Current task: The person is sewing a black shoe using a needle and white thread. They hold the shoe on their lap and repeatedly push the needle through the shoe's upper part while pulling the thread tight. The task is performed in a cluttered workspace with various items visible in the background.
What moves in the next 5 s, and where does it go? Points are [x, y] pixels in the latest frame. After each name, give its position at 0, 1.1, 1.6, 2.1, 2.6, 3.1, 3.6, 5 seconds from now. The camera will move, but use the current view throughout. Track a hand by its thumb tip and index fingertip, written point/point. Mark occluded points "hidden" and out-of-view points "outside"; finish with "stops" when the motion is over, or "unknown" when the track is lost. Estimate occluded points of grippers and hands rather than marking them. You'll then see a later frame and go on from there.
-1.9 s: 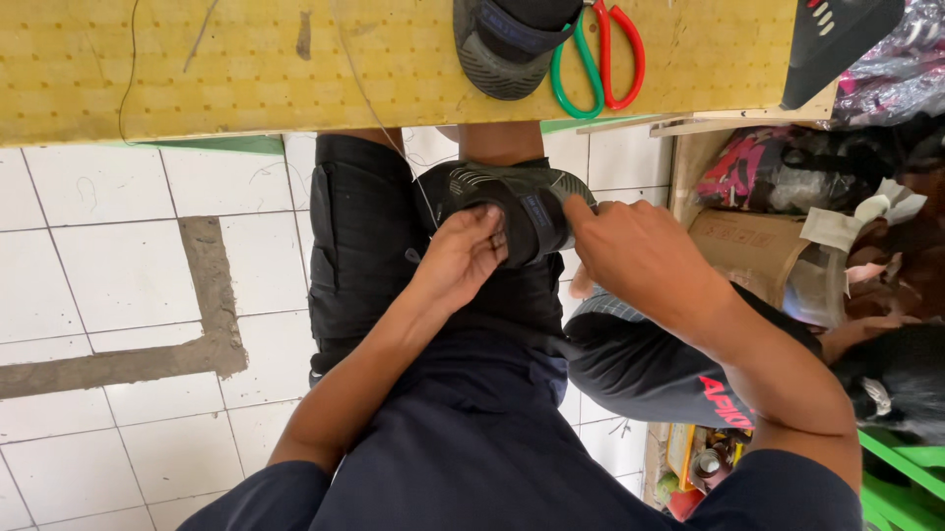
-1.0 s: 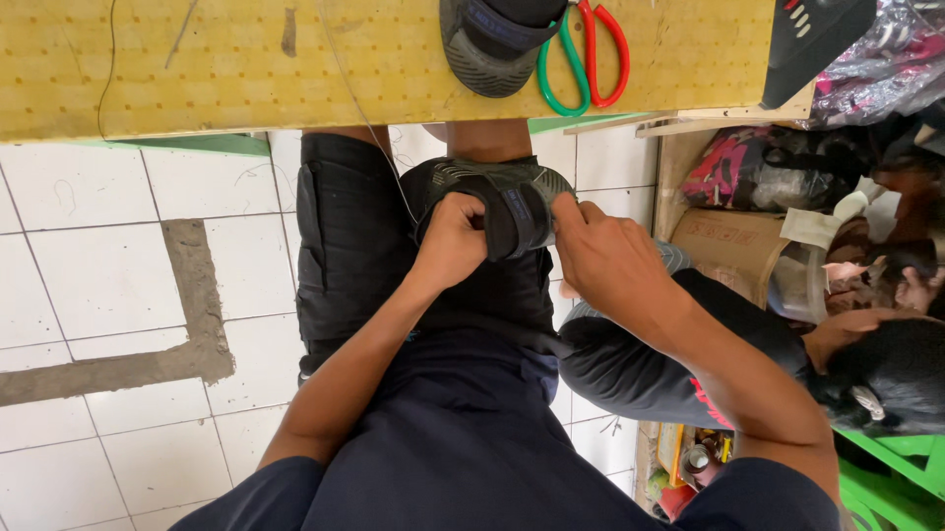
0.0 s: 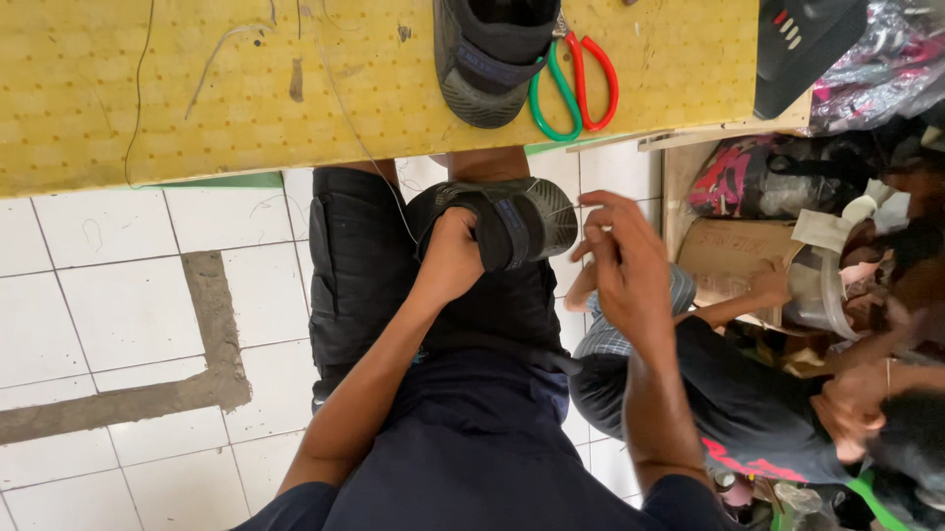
wooden-handled awl needle: [588, 221] [589, 232] [586, 211] hidden hidden hidden [577, 247] [574, 263]
white thread: [402, 207] [400, 203] [401, 203] [405, 206] [403, 201] [390, 199] [395, 243] [410, 216]
left hand: [510, 234]/[499, 257] [492, 227]/[498, 250] [492, 233]/[511, 239] [471, 222]/[488, 229] [466, 222]/[491, 211] [370, 248]/[389, 279] [500, 228]/[511, 238] [493, 235]/[498, 255]
right hand: [599, 228]/[589, 243] [588, 228]/[574, 223] [557, 200]/[548, 194] [583, 269]/[574, 287] [533, 262]/[573, 197] [521, 245]/[566, 272] [540, 244]/[558, 210] [557, 255]/[554, 238]

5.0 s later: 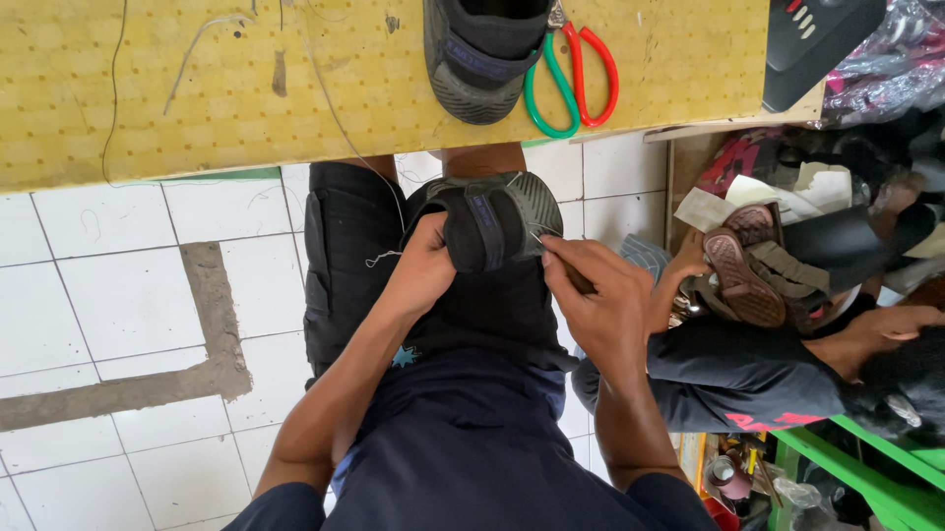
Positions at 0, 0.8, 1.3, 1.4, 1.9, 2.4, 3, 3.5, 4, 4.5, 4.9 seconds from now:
black and grey strap shoe: [489, 223] [488, 225] [485, 224] [487, 223] [496, 227] [503, 223] [500, 227] [506, 223] [509, 218] stops
wooden-handled awl needle: [567, 267] [551, 256] [550, 252] [551, 247] [557, 251] hidden hidden hidden [572, 232] [579, 261] [620, 278]
left hand: [485, 235]/[490, 256] [497, 243]/[500, 263] [499, 245]/[509, 257] [504, 244]/[508, 261] [501, 258]/[497, 270] [504, 228]/[521, 231] [524, 221]/[527, 242] [528, 231]/[526, 243] [522, 229]/[524, 241] [504, 209]/[504, 243] [492, 212]/[506, 227]
right hand: [549, 259]/[546, 241] [552, 252]/[548, 256] [539, 246]/[557, 259] [539, 242]/[562, 253] [556, 256]/[571, 259] [569, 257]/[573, 252] [563, 257]/[574, 253] [571, 248]/[582, 259] [581, 247]/[584, 248] [590, 241]/[583, 251] [582, 281]/[582, 252]

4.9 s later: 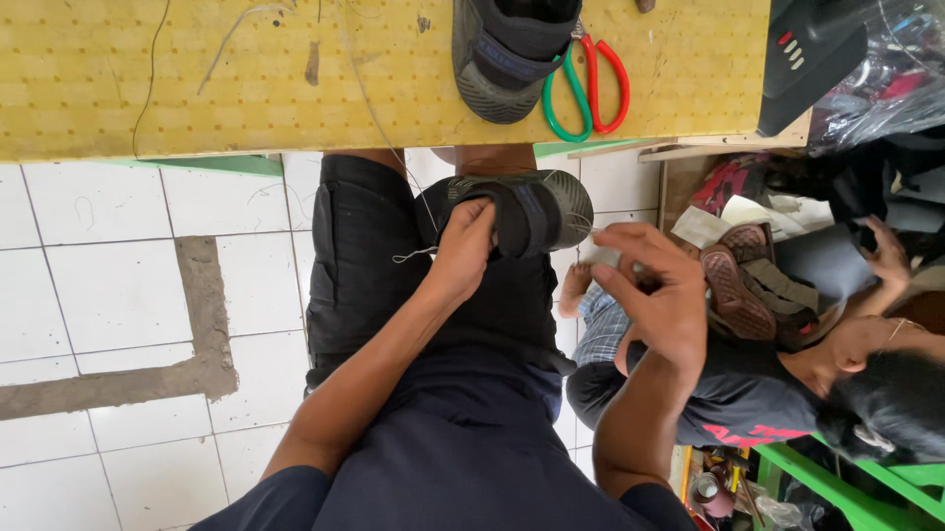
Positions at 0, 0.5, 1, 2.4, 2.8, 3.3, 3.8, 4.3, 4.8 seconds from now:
black and grey strap shoe: [521, 212] [524, 209] [515, 197] [502, 193] stops
wooden-handled awl needle: [632, 271] hidden hidden hidden [566, 226] [647, 253] [575, 233] [557, 216] hidden
white thread: [425, 207] [426, 210] [409, 205] [399, 199] [388, 204] stops
left hand: [504, 211]/[517, 226] [509, 227]/[521, 236] [475, 210]/[483, 201] [488, 197]/[480, 233] [499, 206]/[494, 236] [500, 205]/[497, 230] [499, 210]/[500, 231] stops
right hand: [595, 274]/[597, 246] [603, 209]/[592, 211] [563, 303]/[553, 308] [525, 227]/[571, 252] [528, 229]/[571, 243] [625, 226]/[621, 208] [562, 218]/[555, 211] [553, 209]/[555, 213] [542, 207]/[553, 210]

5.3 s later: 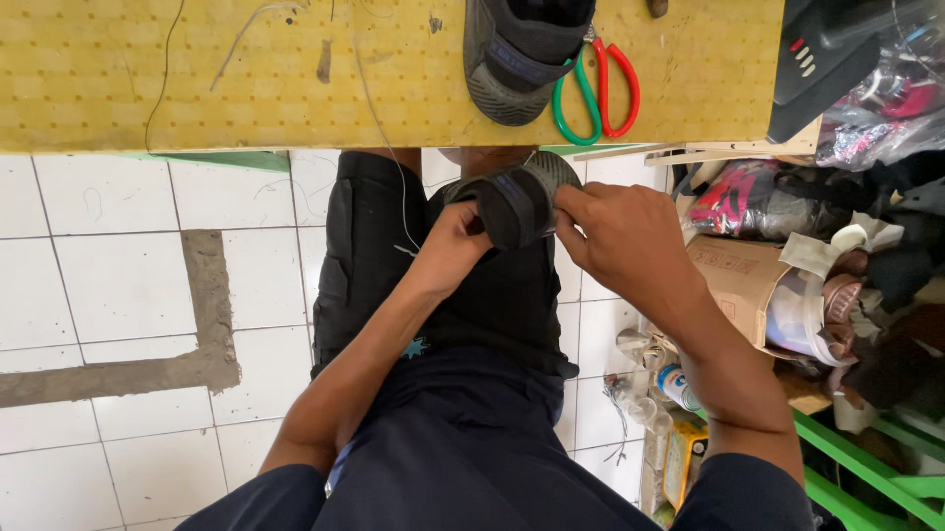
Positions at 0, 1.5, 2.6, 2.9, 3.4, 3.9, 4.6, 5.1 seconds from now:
black and grey strap shoe: [515, 202] [527, 200] [494, 201] [492, 196] [485, 195] [496, 191] [455, 160] [431, 165]
wooden-handled awl needle: hidden hidden [568, 263] [579, 221] hidden hidden hidden hidden
white thread: [405, 207] [424, 206] [411, 207] [409, 204] [408, 197] [408, 193] [367, 126] [352, 109]
left hand: [517, 228]/[521, 232] [532, 215]/[531, 237] [482, 222]/[489, 256] [484, 213]/[499, 233] [472, 217]/[491, 225] [463, 208]/[484, 185] [420, 193]/[441, 166] [430, 181]/[447, 157]
right hand: [568, 214]/[570, 225] [586, 221]/[574, 204] [556, 226]/[544, 228] [552, 204]/[548, 198] [539, 190]/[532, 184] [550, 179]/[543, 166] [485, 108]/[469, 91] [457, 96]/[432, 94]

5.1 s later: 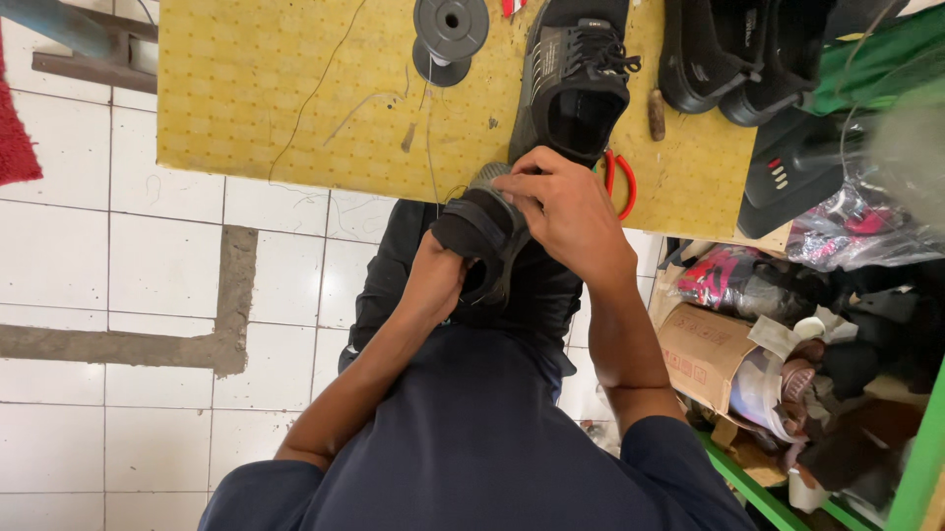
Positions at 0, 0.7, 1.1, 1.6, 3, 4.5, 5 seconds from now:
black and grey strap shoe: [481, 230] [474, 234] [470, 229] [473, 215] [463, 233] [473, 210] [471, 200]
wooden-handled awl needle: hidden hidden hidden [553, 225] hidden hidden [546, 199]
white thread: [434, 184] [443, 198] [555, 249] [431, 171] [417, 185] [410, 179] [409, 172]
left hand: [474, 237]/[489, 221] [460, 233]/[467, 213] [442, 224]/[459, 209] [446, 227]/[455, 210] [433, 264]/[437, 243] [460, 245]/[472, 209] [469, 227]/[477, 218]
right hand: [513, 197]/[497, 193] [510, 231]/[512, 229] [643, 298]/[648, 299] [523, 208]/[523, 196] [487, 263]/[498, 200] [595, 211]/[563, 203] [524, 197]/[508, 191]

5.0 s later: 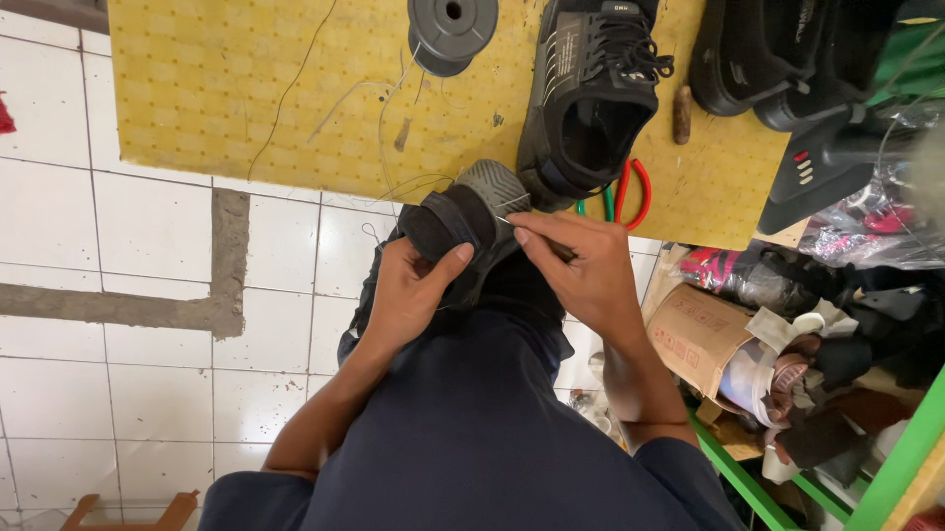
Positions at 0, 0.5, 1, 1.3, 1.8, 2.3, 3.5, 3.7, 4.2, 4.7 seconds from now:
black and grey strap shoe: [465, 224] [464, 224] [467, 226] [466, 225] [469, 240] [469, 251] [483, 229] [484, 227] [477, 234] [471, 233]
wooden-handled awl needle: [546, 242] [546, 239] [531, 226] [517, 222] hidden hidden [557, 204] [559, 225] [550, 229] [539, 235]
white thread: [396, 192] [395, 190] [393, 192] [394, 188] [396, 197] [400, 238] [523, 202] [524, 209] [520, 210] [518, 219]
left hand: [462, 256]/[471, 244] [460, 253]/[470, 242] [464, 258]/[475, 253] [463, 254]/[473, 251] [459, 270]/[463, 280] [445, 297]/[454, 303] [469, 237]/[475, 249] [465, 240]/[470, 257] [457, 241]/[461, 275] [443, 241]/[453, 268]
right hand: [522, 237]/[504, 230] [525, 232]/[507, 229] [521, 227]/[517, 232] [511, 223]/[522, 228] [522, 232]/[526, 232] [527, 239]/[526, 234] [586, 210]/[585, 192] [573, 230]/[561, 239] [576, 229]/[564, 237] [552, 232]/[540, 254]

